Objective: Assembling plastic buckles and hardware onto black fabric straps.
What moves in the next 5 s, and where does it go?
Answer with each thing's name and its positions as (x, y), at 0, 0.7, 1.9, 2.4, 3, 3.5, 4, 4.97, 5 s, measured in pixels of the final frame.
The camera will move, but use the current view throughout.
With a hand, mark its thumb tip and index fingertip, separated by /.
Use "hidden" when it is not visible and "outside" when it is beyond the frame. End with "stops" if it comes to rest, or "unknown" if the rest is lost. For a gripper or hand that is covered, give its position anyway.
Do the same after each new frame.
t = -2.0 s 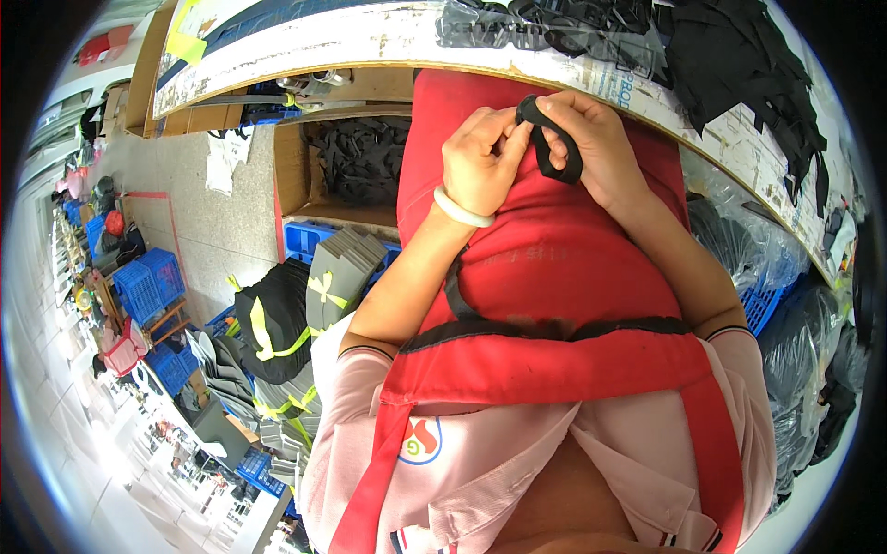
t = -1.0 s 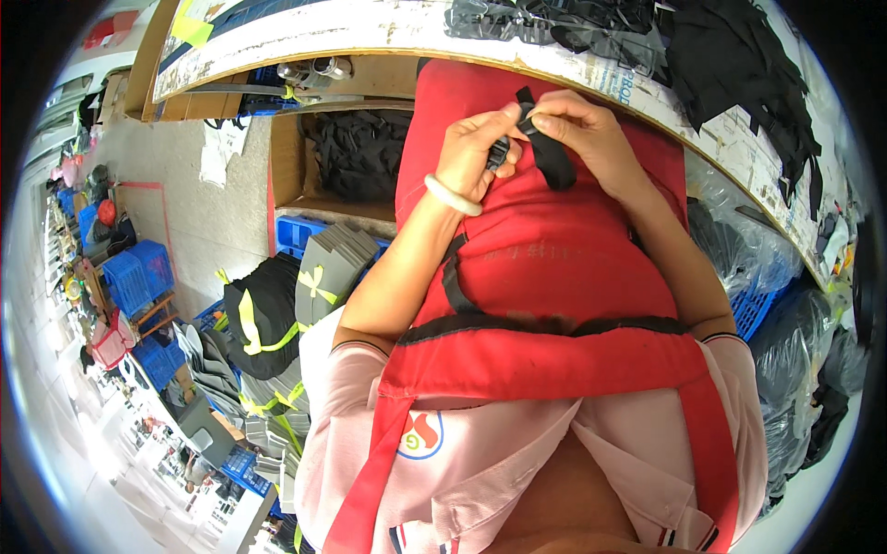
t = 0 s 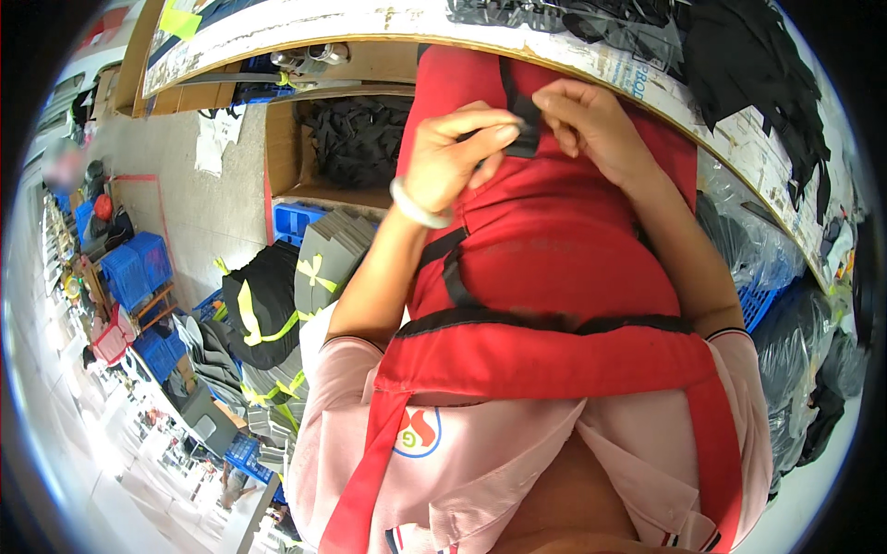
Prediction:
black fabric strap: hidden hidden (690, 80) (688, 160) (562, 160) (564, 162) (578, 161) (540, 140) (539, 139)
black plastic buckle: hidden (495, 141) (533, 130) (544, 108) (545, 113) (524, 107) stops
left hand: (502, 134)/(511, 129) (505, 159)/(493, 100) (529, 138)/(538, 135) (533, 111)/(547, 116) (523, 125)/(535, 129) (520, 127)/(520, 110) (527, 129)/(526, 111) (520, 117)/(525, 109) (519, 117)/(523, 108)
right hand: (546, 100)/(539, 116) (508, 140)/(507, 145) (691, 41)/(693, 23) (747, 158)/(750, 137) (568, 155)/(561, 167) (566, 147)/(559, 161) (564, 121)/(551, 136) (552, 139)/(558, 130) (551, 139)/(557, 128)

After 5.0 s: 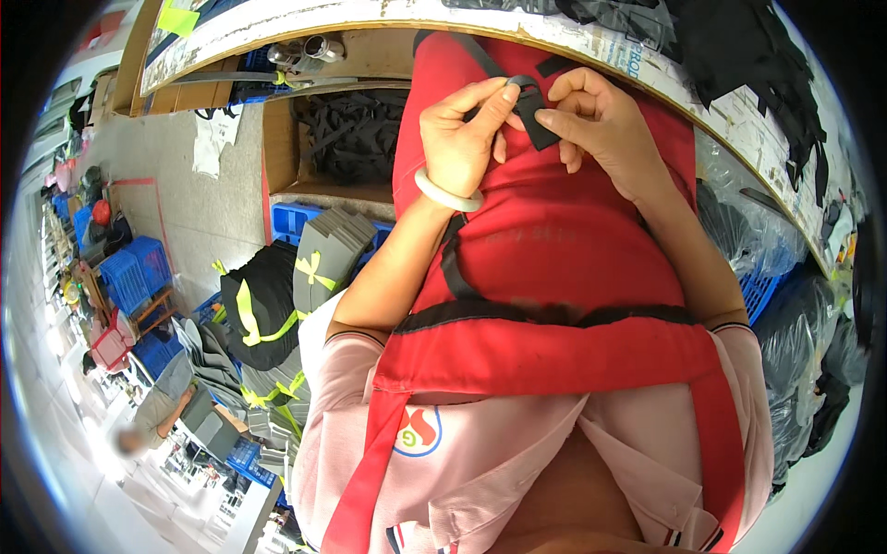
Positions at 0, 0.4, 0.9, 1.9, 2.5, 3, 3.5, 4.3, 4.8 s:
black fabric strap: (534, 116) (529, 112) (406, 136) hidden hidden hidden hidden hidden hidden
black plastic buckle: hidden hidden (329, 138) hidden (501, 97) (509, 102) stops
left hand: (513, 94)/(517, 87) (517, 105)/(521, 94) (308, 147)/(314, 135) (537, 120)/(527, 90) (509, 116)/(507, 107) (514, 116)/(512, 110) (507, 112)/(506, 105) stops
right hand: (546, 114)/(552, 106) (545, 99)/(542, 102) (598, 73)/(594, 80) (537, 110)/(530, 103) (529, 94)/(527, 107) (535, 80)/(528, 94) (538, 85)/(532, 103) (528, 88)/(523, 101) (528, 94)/(523, 104)

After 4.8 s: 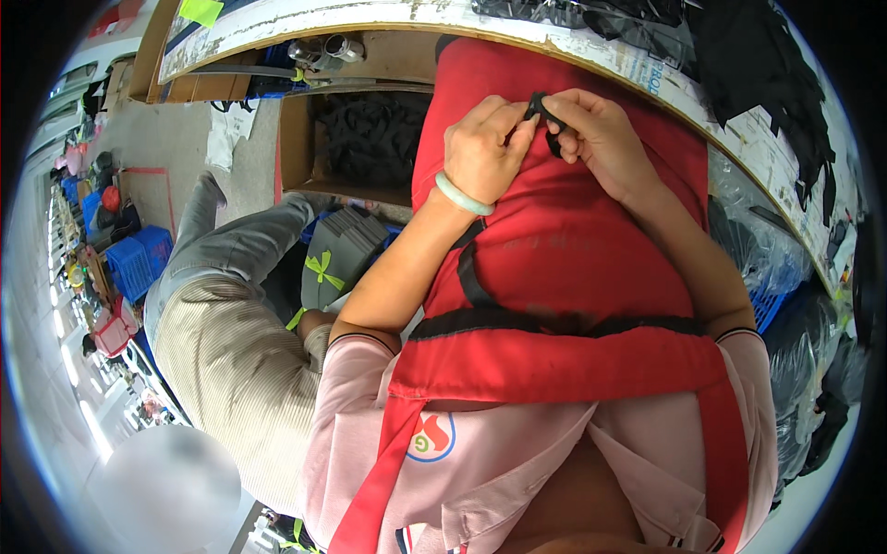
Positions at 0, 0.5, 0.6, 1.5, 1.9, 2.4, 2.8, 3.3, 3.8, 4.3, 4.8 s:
black fabric strap: (549, 119) (537, 110) (539, 111) (539, 123) (534, 106) (542, 107) (538, 111) (543, 109) hidden hidden hidden
left hand: (529, 122)/(528, 115) (526, 126)/(526, 114) (526, 126)/(527, 112) (522, 112)/(535, 111) (523, 110)/(528, 103) (523, 108)/(526, 104) (531, 114)/(529, 105) (530, 117)/(531, 104) (324, 159)/(315, 144) (547, 16)/outside outside
right hand: (553, 104)/(546, 114) (545, 110)/(542, 109) (547, 109)/(540, 103) (547, 119)/(538, 115) (551, 117)/(549, 120) (549, 128)/(554, 132) (548, 133)/(564, 150) (556, 107)/(558, 127) (567, 91)/(561, 98) (563, 147)/(562, 153) (559, 138)/(559, 143)

